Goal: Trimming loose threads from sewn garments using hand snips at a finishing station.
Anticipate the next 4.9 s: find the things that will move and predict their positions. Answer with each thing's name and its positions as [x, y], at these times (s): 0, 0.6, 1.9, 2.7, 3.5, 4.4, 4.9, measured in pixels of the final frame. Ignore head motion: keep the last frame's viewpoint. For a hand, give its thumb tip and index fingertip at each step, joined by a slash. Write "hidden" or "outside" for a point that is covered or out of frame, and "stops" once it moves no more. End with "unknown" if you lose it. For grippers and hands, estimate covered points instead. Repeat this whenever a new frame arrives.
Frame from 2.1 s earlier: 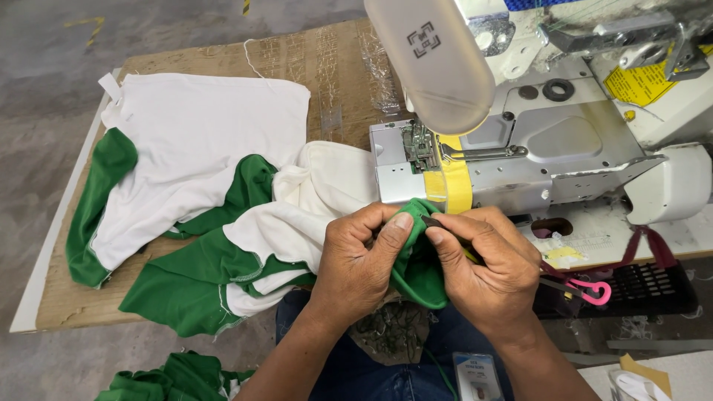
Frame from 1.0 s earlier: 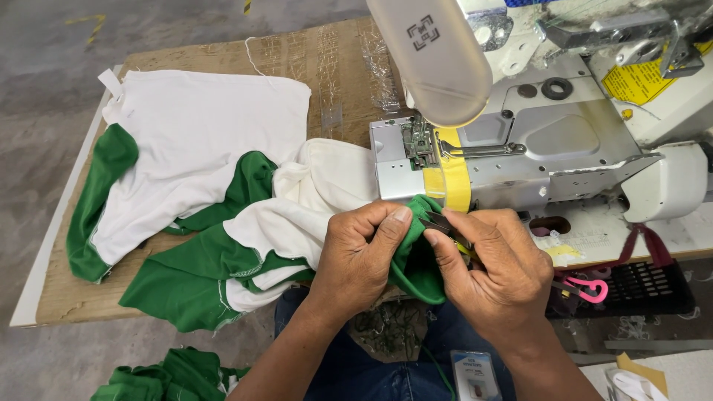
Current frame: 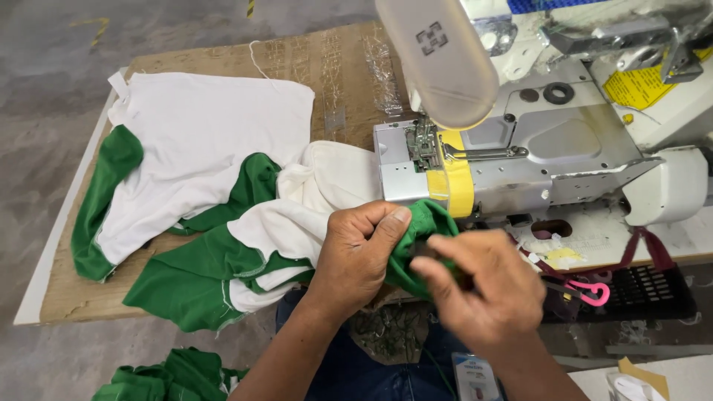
white T-shirt with green sleeves: [294, 235] [294, 235] [296, 233] [296, 233] [294, 229] [280, 230] [278, 235]
yellow-and-black thread snips: [437, 257] [456, 243] [459, 243] [459, 243] hidden [383, 315] [456, 291]
left hand: [407, 210]/[407, 245] [408, 211]/[411, 244] [412, 215]/[418, 245] [412, 215]/[418, 245] [413, 210]/[415, 238] [364, 242]/[368, 213] [379, 279]/[377, 218]
right hand: [417, 265]/[434, 240] [431, 237]/[448, 219] [433, 238]/[450, 217] [432, 238]/[450, 218] [363, 361]/[384, 350] [404, 298]/[380, 274] [420, 312]/[429, 253]

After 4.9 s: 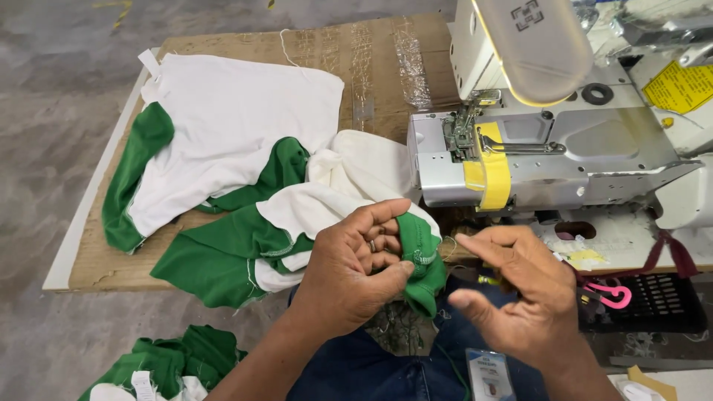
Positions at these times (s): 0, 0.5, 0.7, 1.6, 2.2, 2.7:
yellow-and-black thread snips: [490, 278] [464, 265] [464, 265] [490, 263] [492, 269] [465, 263]
left hand: [411, 263]/[411, 205] [413, 274]/[420, 215] [416, 275]/[424, 216] [408, 296]/[438, 227] [430, 268]/[421, 213] [428, 271]/[425, 211]
right hand: [453, 296]/[463, 241] [446, 268]/[458, 245] [448, 268]/[458, 246] [471, 270]/[479, 245] [471, 272]/[487, 252] [446, 263]/[463, 246]

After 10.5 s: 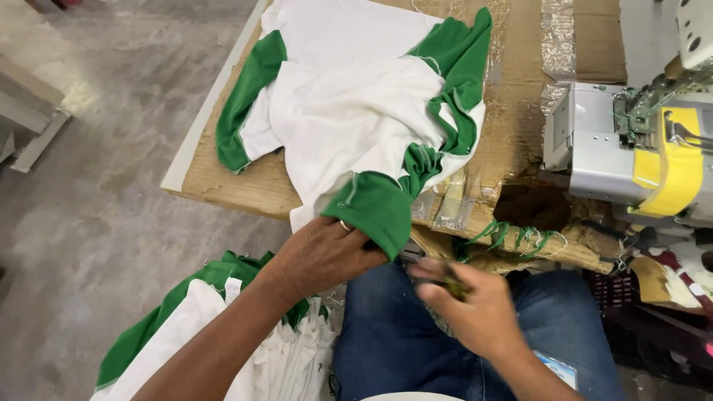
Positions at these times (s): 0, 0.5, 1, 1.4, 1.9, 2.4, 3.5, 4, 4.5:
yellow-and-black thread snips: [443, 280] [457, 288] [471, 297] [482, 304] [464, 301] [460, 283] [471, 301] [498, 303] [480, 306]
left hand: [373, 241]/[389, 244] [360, 242]/[378, 251] [380, 273]/[384, 249] [394, 280]/[390, 280] [409, 286]/[421, 265] [411, 285]/[414, 283] [412, 266]/[384, 302] [427, 287]/[405, 300] [414, 270]/[377, 299]
right hand: [423, 288]/[419, 268] [669, 262]/[674, 274] unknown

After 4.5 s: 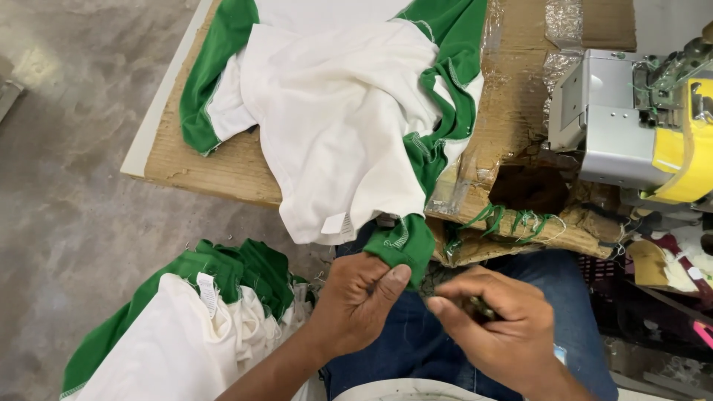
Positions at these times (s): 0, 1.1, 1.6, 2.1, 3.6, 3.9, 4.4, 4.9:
white T-shirt with green sleeves: [356, 128] [357, 131] [358, 128] [358, 119] [381, 107] stops
yellow-and-black thread snips: [477, 307] hidden hidden hidden [496, 259] [474, 243] [507, 253] [548, 281]
left hand: [405, 268]/[365, 299] [403, 277]/[391, 284] [388, 267]/[386, 274] [374, 193]/[392, 169] [450, 193]/[422, 236] [465, 193]/[423, 231] [456, 188]/[422, 228] [448, 185]/[435, 221]
right hand: [432, 299]/[437, 294] [708, 371]/outside outside/[694, 329] outside [492, 220]/[483, 206] [485, 208]/[484, 212] [472, 235]/[485, 208] [520, 277]/[507, 289]

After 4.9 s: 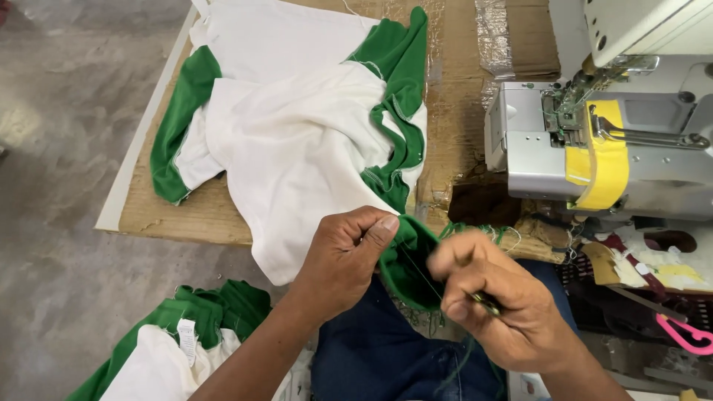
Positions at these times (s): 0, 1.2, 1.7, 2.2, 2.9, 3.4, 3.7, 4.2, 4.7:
white T-shirt with green sleeves: [321, 156] [314, 162] [317, 159] [319, 161] [320, 157] [321, 153] [314, 158] [307, 166] [306, 166]
yellow-and-black thread snips: [483, 302] [439, 284] [451, 324] [423, 292] [629, 257] [512, 287] [473, 298] [420, 311] [625, 289]
left hand: [394, 219]/[387, 252] [400, 239]/[369, 267] [401, 238]/[371, 266] [396, 234]/[363, 265] [361, 211]/[350, 243] [303, 162]/[318, 191] [311, 168]/[330, 193] [347, 199]/[355, 214] [364, 217]/[370, 231]
right hand: [457, 301]/[451, 313] [439, 264]/[419, 247] [425, 308]/[431, 327] [427, 273]/[410, 249] [553, 257]/[546, 263] unknown

